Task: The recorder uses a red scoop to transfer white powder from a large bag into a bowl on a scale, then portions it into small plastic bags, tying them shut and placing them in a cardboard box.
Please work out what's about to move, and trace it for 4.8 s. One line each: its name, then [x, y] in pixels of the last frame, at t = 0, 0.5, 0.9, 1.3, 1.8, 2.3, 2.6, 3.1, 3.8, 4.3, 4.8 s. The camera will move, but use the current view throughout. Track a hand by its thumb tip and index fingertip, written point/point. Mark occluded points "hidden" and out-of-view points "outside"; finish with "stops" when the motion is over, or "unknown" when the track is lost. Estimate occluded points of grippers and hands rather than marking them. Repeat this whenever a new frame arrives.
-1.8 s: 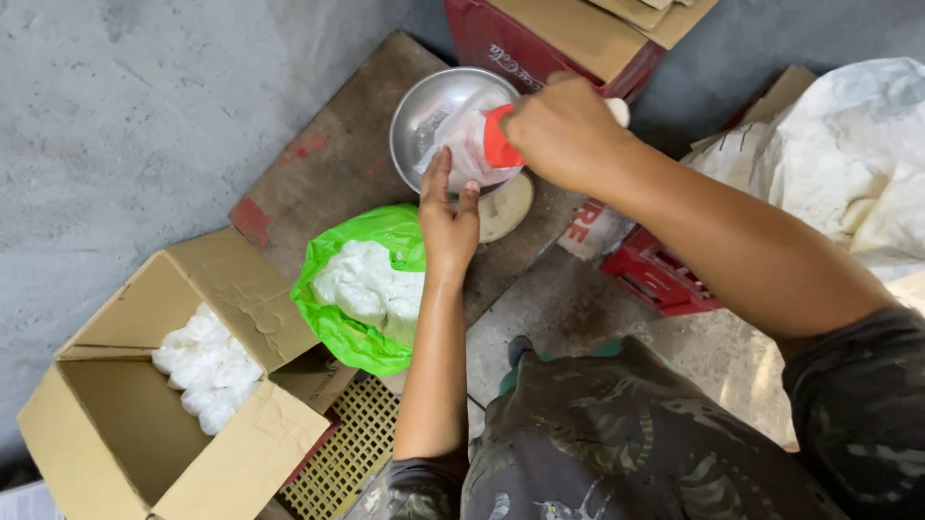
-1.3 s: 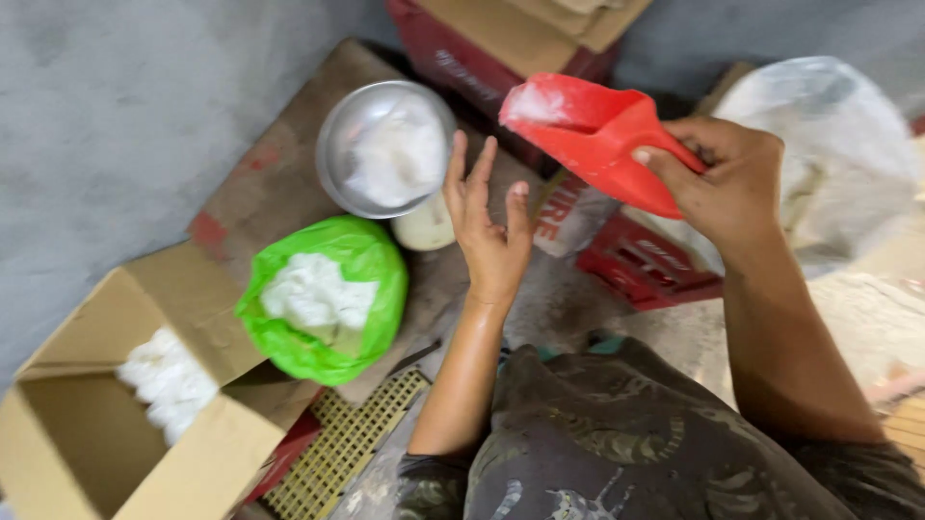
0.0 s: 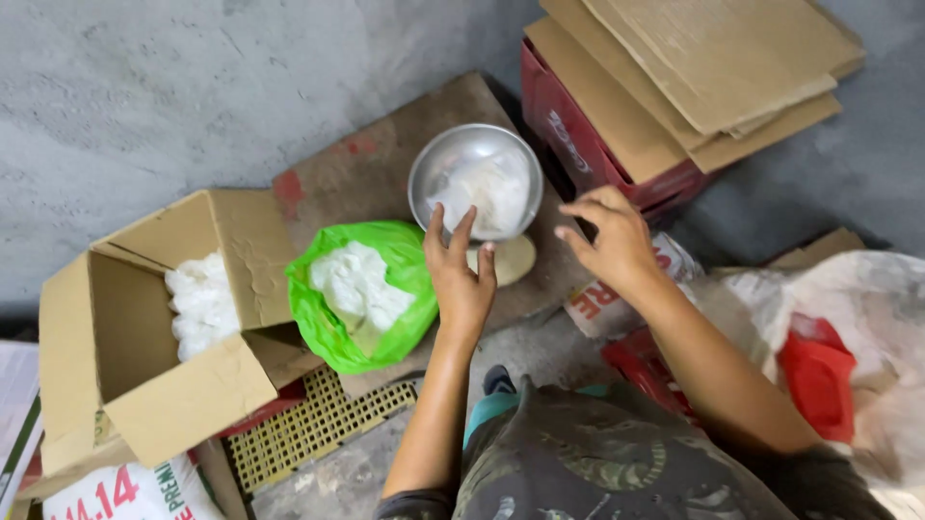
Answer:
small clear plastic bag: [481, 195] [487, 202] [500, 197] [472, 187] [483, 197] [486, 229] [491, 232] [523, 193] [519, 207] [501, 220] [501, 217]
left hand: [489, 246]/[471, 208] [443, 219]/[442, 207] [447, 185]/[446, 176] [463, 195]/[385, 157] [500, 197]/[497, 190] [493, 201]/[488, 209] [493, 202]/[489, 211] [502, 183]/[502, 175] [488, 190]/[489, 178] [478, 196]/[484, 198] [480, 196]/[484, 199]
right hand: [559, 232]/[564, 209] [533, 110]/[538, 104] [537, 210]/[520, 115] [455, 122]/[451, 115] [479, 182]/[427, 200] [495, 169]/[490, 172] [500, 183]/[476, 168] [524, 282]/[502, 283] [530, 166]/[523, 180] [504, 224]/[499, 214] [494, 206]/[493, 197]

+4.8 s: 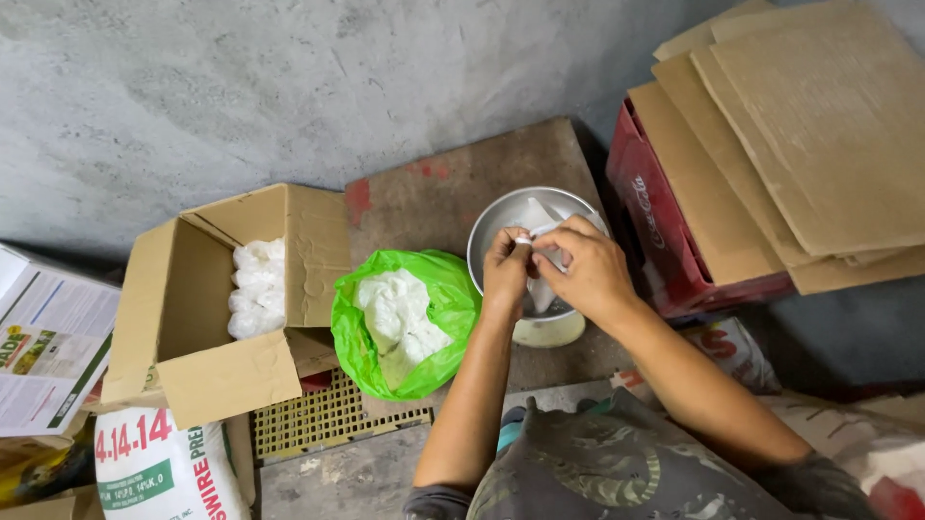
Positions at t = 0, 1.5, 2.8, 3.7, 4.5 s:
small clear plastic bag: [541, 267] [550, 253] [435, 335] [214, 424] [230, 286]
left hand: [526, 236]/[530, 240] [543, 240]/[537, 234] [404, 360]/[393, 357] [174, 440]/[162, 437] [204, 286]/[203, 281]
right hand: [536, 257]/[538, 247] [552, 225]/[557, 224] [458, 295]/[455, 286] [258, 395]/[251, 391] [256, 288]/[254, 283]

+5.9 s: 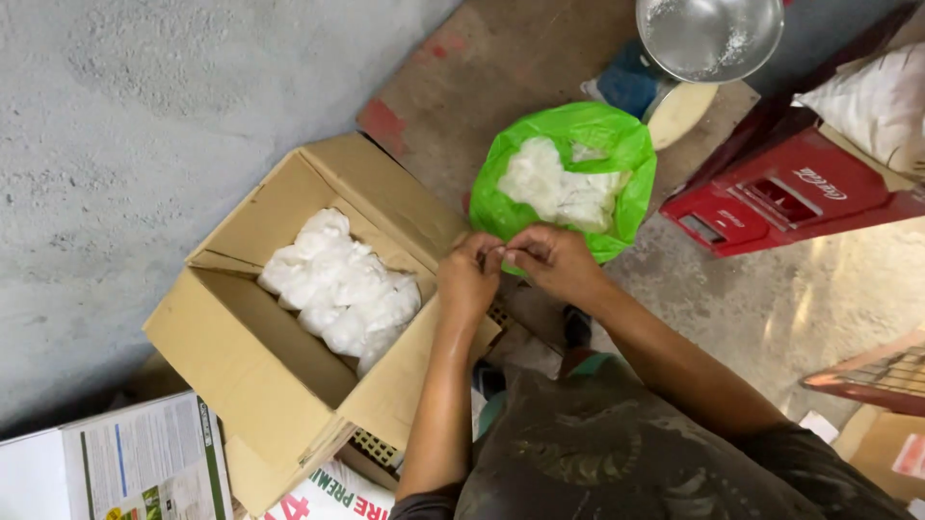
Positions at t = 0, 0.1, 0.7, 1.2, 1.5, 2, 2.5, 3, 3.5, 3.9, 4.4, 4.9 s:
small clear plastic bag: hidden hidden [623, 126] [821, 96] [865, 319] [924, 509] [857, 405] [871, 358] outside [898, 361] outside outside
left hand: [499, 251]/[496, 245] [539, 228]/[537, 222] [533, 175]/[526, 165] [601, 196]/[584, 175] [598, 327]/[572, 301] [698, 403]/[669, 411] [650, 361]/[653, 358] [656, 362]/[644, 347] [713, 343]/[687, 345] [679, 323]/[681, 319] [780, 226]/[766, 226] [739, 53]/[745, 30]
right hand: [509, 259]/[510, 255] [549, 237]/[550, 231] [584, 173]/[576, 163] [621, 169]/[612, 110] [654, 247]/[614, 220] [675, 373]/[650, 376] [721, 285]/[691, 266] [711, 302]/[692, 294] [746, 370]/[700, 350] [728, 308]/[705, 304] [841, 126]/[829, 132] outside

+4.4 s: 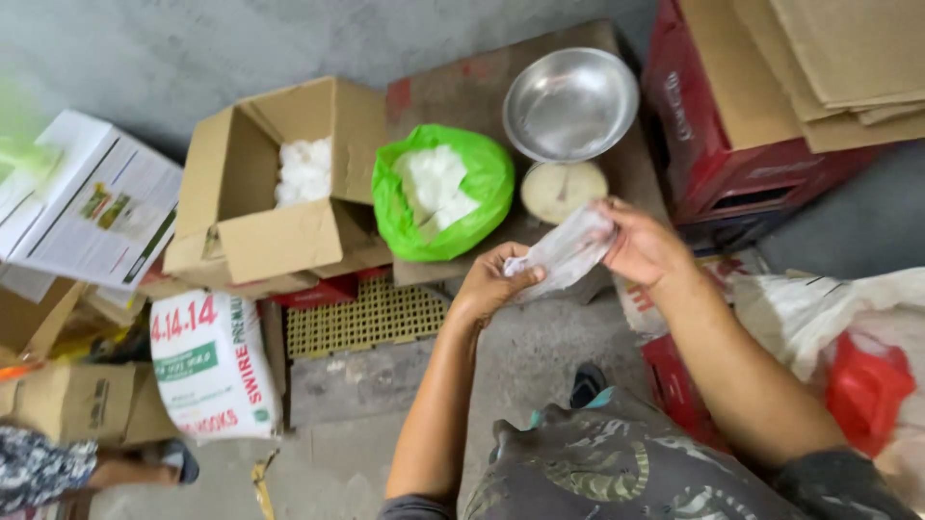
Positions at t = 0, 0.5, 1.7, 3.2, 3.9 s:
red plastic scoop: [864, 393] [864, 393] [864, 393] outside outside
small clear plastic bag: [562, 254] [605, 109] [554, 2] outside outside
left hand: [530, 262]/[528, 260] [510, 102]/[523, 89] [569, 138]/[554, 76] [877, 337]/[908, 298] [880, 322]/[897, 308]
right hand: [605, 204]/[596, 206] [671, 124]/[663, 93] [644, 100]/[627, 54] [913, 418]/outside [895, 405]/[923, 426]

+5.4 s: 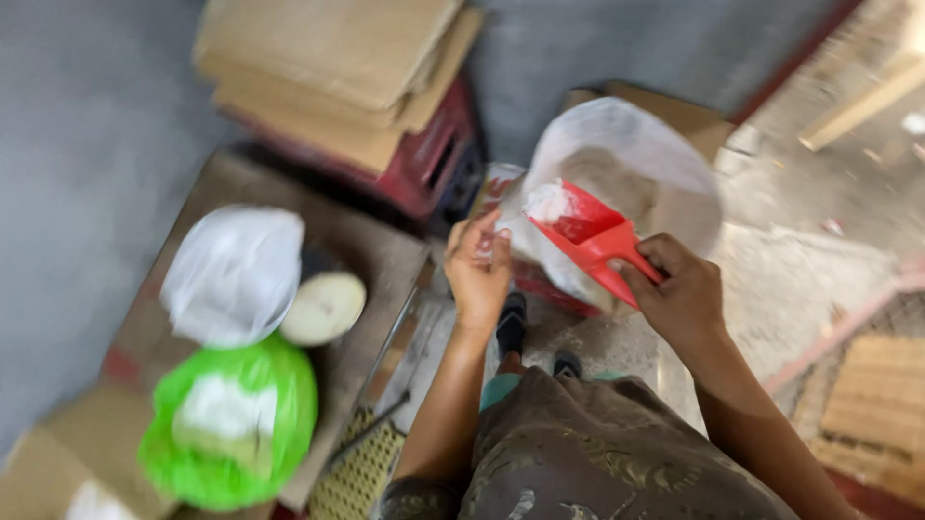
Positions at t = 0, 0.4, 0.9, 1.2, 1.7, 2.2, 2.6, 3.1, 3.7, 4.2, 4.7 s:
red plastic scoop: [596, 241] [381, 317] [185, 312] [162, 295] [332, 255] [595, 254] [602, 255] [597, 246] [601, 243] [581, 226] [586, 232]
small clear plastic bag: [234, 274] [234, 274] [245, 273] [222, 281] [197, 294] stops
left hand: [505, 233]/[497, 213] [313, 319]/[296, 306] [229, 330]/[193, 315] [211, 330]/[179, 315] [206, 329]/[158, 311] [436, 276]/[420, 251] [514, 267]/[498, 228] [541, 263]/[529, 222] [541, 261]/[529, 224] stops
right hand: [617, 265]/[638, 252] [446, 307]/[457, 295] [252, 290]/[247, 270] [239, 274]/[237, 272] [395, 232]/[402, 240] [644, 254]/[650, 266] [621, 265]/[639, 256] [611, 269]/[626, 261] [611, 264]/[626, 258] [589, 246]/[599, 237] [603, 260]/[618, 252]

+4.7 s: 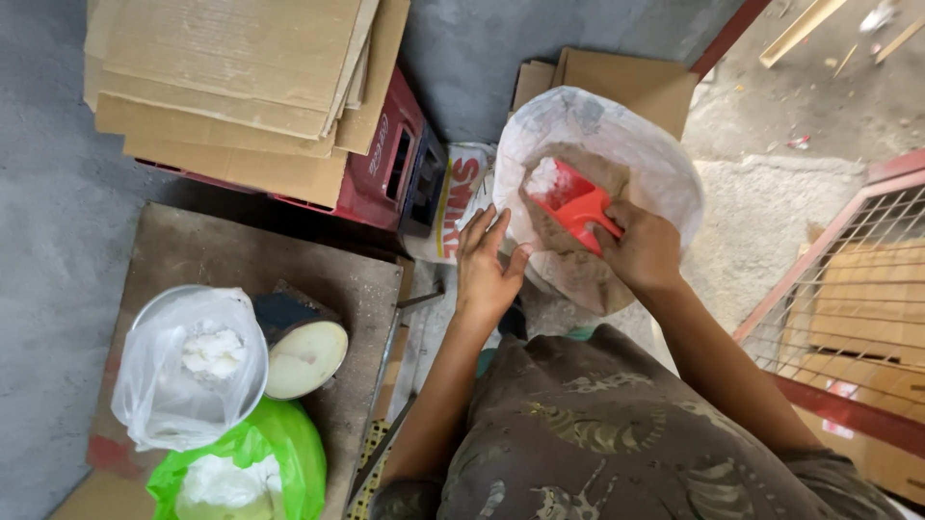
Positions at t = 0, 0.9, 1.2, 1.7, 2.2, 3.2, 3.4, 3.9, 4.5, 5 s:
red plastic scoop: [574, 205] [425, 348] [309, 371] [175, 353] [263, 362] [611, 233] [621, 237] [574, 263] [570, 248] [561, 242]
large white sack of powder: [597, 195] [597, 195] [597, 195] [597, 195] [597, 195] [555, 171] [543, 205] [573, 207] stops
left hand: [528, 247]/[506, 212] [355, 405]/[327, 390] [230, 453]/[176, 451] [211, 435]/[148, 428] [198, 467]/[156, 460] [500, 203]/[486, 218] [467, 244]/[461, 237] [489, 270]/[467, 255] [498, 270]/[478, 277] [496, 266]/[482, 273]
right hand: [594, 227]/[608, 216] [466, 357]/[472, 333] [344, 381]/[351, 354] [205, 358]/[199, 351] [298, 371]/[310, 349] [640, 259]/[651, 252] [648, 261]/[671, 252] [591, 278]/[604, 263] [583, 261]/[602, 250] [566, 258]/[588, 244]

